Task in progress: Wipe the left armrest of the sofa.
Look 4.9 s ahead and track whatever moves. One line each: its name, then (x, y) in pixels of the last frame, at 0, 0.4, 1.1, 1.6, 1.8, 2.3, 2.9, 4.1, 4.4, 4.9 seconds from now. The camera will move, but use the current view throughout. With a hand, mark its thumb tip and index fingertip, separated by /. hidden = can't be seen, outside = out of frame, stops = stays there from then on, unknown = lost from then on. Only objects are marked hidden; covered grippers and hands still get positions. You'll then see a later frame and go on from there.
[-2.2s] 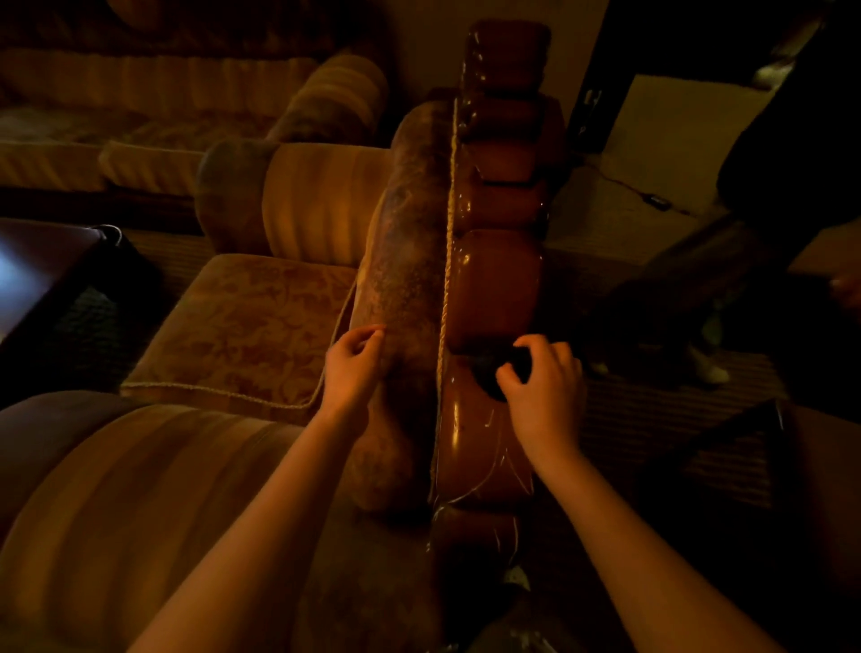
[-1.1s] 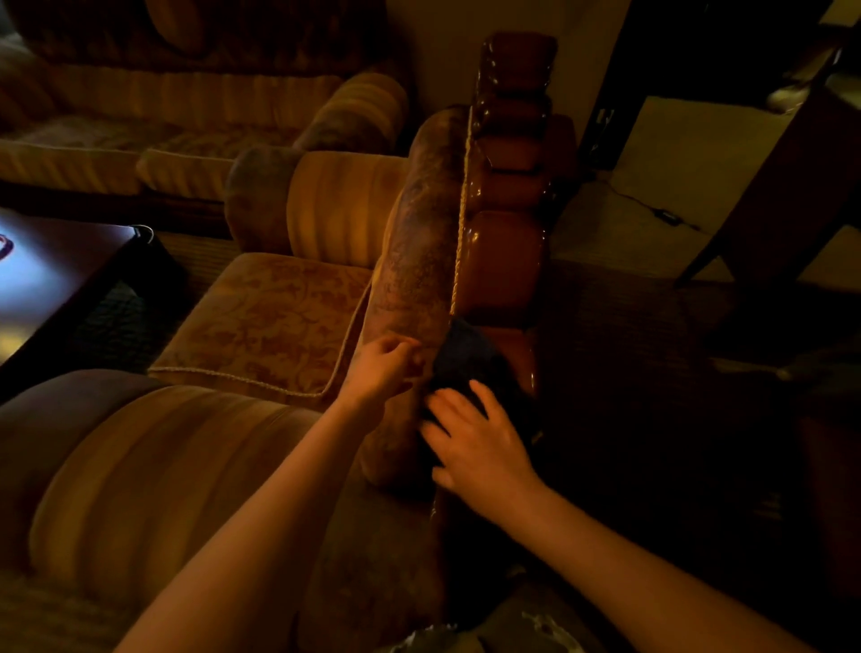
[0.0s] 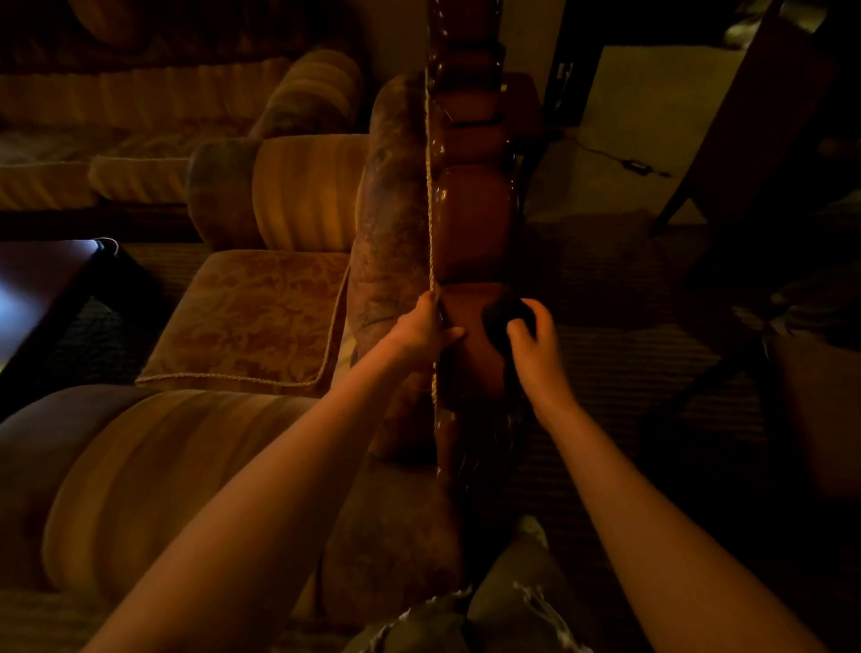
dark blue cloth: (504, 326) (467, 343) (480, 336) (483, 335) (470, 365) (481, 357) (447, 313) (538, 352) (516, 412) (510, 420)
left hand: (459, 331)/(434, 290) (413, 329)/(424, 329) (416, 408)/(424, 407) (407, 398)/(417, 410) (387, 378)/(397, 385) (390, 345)/(400, 358) (432, 277)/(438, 262) (526, 318)/(541, 312) (515, 343)/(544, 352) (506, 379)/(524, 376)
right hand: (504, 314)/(516, 299) (433, 381)/(427, 336) (518, 434)/(471, 404) (437, 393)/(433, 349) (430, 474)/(422, 428) (427, 373)/(450, 322) (457, 270)/(498, 265) (580, 289)/(576, 304) (559, 392)/(562, 391) (548, 407)/(567, 406)

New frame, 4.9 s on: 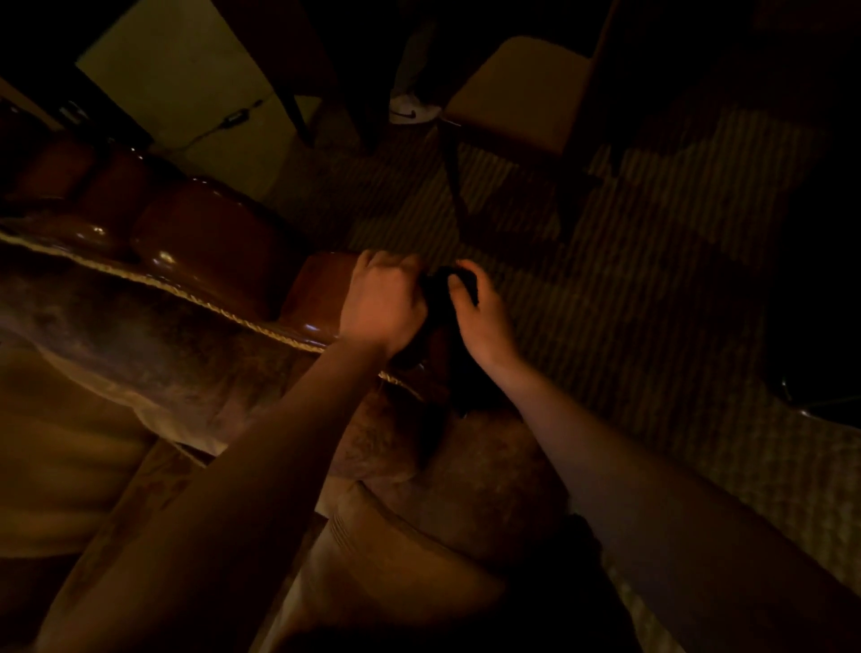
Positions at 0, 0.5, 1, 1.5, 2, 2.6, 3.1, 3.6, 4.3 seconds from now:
dark blue cloth: (448, 316) (453, 317) (475, 340) (454, 304) (486, 359) (455, 408) (468, 399) (465, 410) (472, 406)
left hand: (416, 293)/(415, 281) (422, 284)/(416, 277) (426, 273)/(427, 248) (391, 286)/(404, 262) (401, 340)/(398, 300) (414, 345)/(407, 305) stops
right hand: (452, 274)/(455, 261) (458, 276)/(456, 270) (455, 258)/(441, 266) (445, 253)/(425, 272) (496, 339)/(504, 320) (439, 406)/(481, 394) (448, 397)/(490, 376) (453, 401)/(490, 377) (450, 403)/(500, 386)

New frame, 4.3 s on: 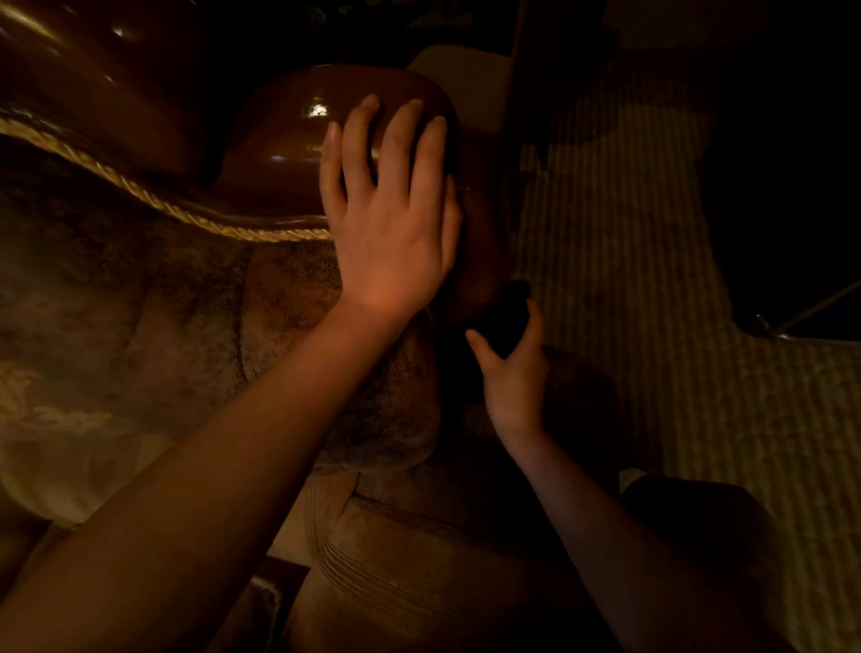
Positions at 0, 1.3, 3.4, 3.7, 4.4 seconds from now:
dark blue cloth: (498, 326) (515, 303) hidden (476, 155) (415, 103)
left hand: (435, 172)/(420, 118) (437, 174)/(426, 125) (520, 158)/(533, 123) (428, 28)/(421, 6) outside
right hand: (471, 326)/(528, 295) (498, 304)/(531, 282) unknown

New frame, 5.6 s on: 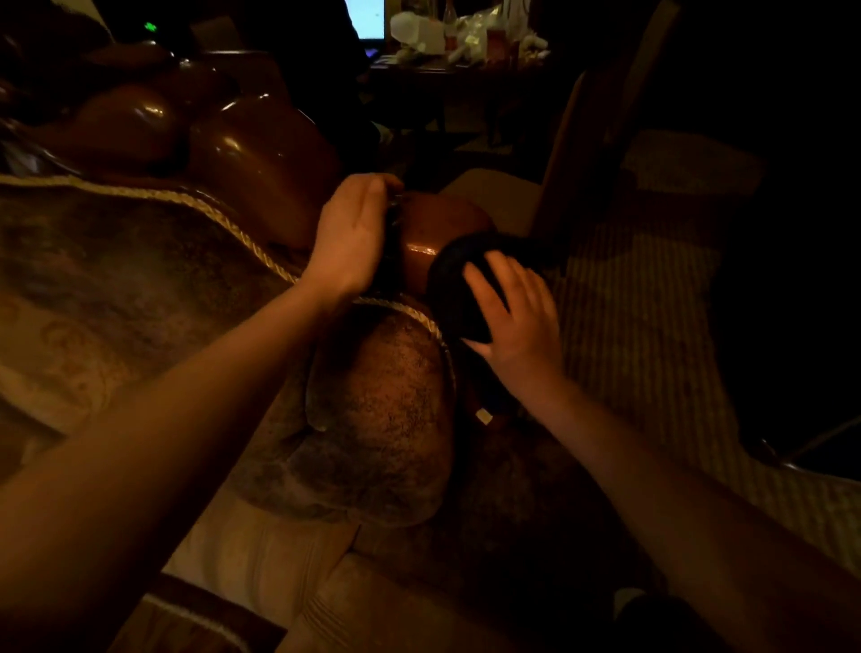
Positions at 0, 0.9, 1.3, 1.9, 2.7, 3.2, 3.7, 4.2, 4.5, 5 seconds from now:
dark blue cloth: (471, 296) (525, 292) (520, 386) (529, 298) (409, 245) (357, 247) (455, 254) (362, 249) (304, 203) (271, 157)
left hand: (374, 177)/(402, 186) (539, 306)/(529, 295) (530, 449)/(527, 427) (542, 369)/(526, 377) (337, 254)/(323, 248) (326, 256)/(324, 227) (371, 345)/(357, 315) (309, 189)/(268, 190) (249, 146)/(211, 154) (261, 175)/(201, 150)
right hand: (462, 330)/(471, 262) (519, 293)/(503, 293) (523, 357)/(511, 364) (531, 273)/(524, 299) (373, 241)/(366, 203) (330, 222)/(295, 161) (442, 292)/(390, 264) (316, 203)/(273, 178) (276, 141)/(235, 123) (270, 78)/(256, 79)

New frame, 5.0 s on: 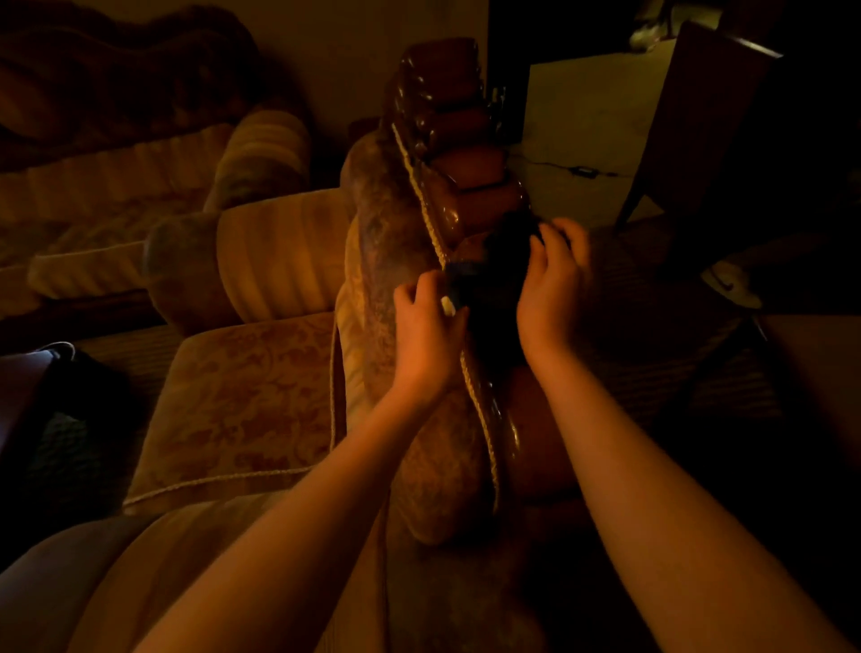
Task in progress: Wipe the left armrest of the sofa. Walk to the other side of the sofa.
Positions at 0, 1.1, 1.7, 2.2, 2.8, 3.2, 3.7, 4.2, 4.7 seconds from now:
dark blue cloth: (495, 285) (508, 438) outside outside hidden hidden hidden hidden hidden
left hand: (460, 307)/(444, 269) (492, 517)/(499, 475) outside unknown
right hand: (539, 238)/(542, 223) (516, 435)/(535, 404) outside/(176, 582) outside unknown

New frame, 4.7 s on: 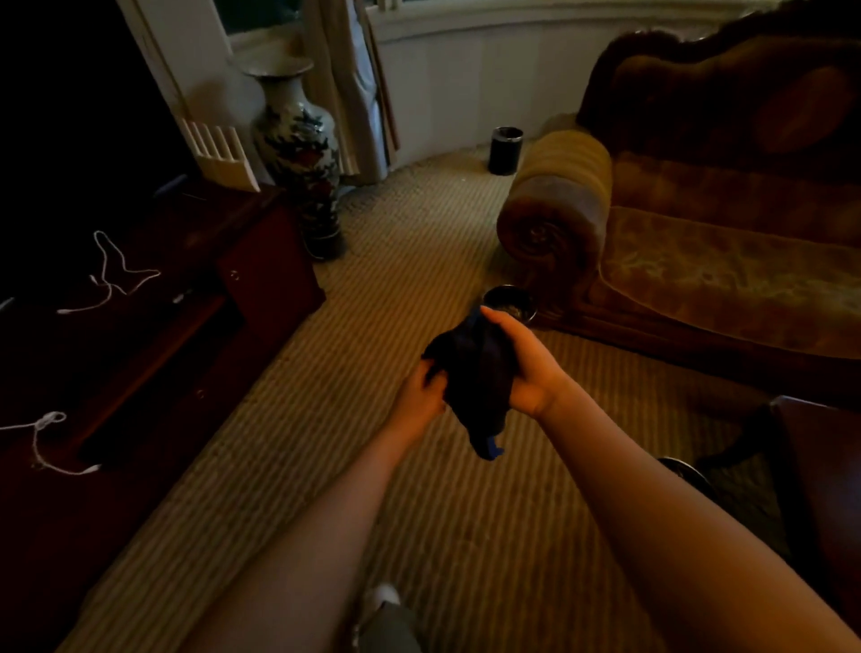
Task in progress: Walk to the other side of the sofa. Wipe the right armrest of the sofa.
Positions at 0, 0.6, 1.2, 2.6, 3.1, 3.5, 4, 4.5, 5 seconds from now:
dark blue cloth: (475, 377) (442, 195) (454, 117) (522, 33) (542, 35) (580, 16) (604, 35) (628, 53) (622, 57)
left hand: (448, 369)/(455, 355) (424, 184)/(426, 177) (418, 107)/(418, 102) (509, 8)/(511, 12) (561, 9)/(564, 12) outside outside (643, 22)/(645, 30) (652, 24)/(646, 24)
right hand: (480, 312)/(449, 341) (463, 146)/(444, 156) (497, 96)/(493, 102) (549, 52)/(549, 53) (549, 42)/(544, 41) (597, 15)/(589, 14) unknown

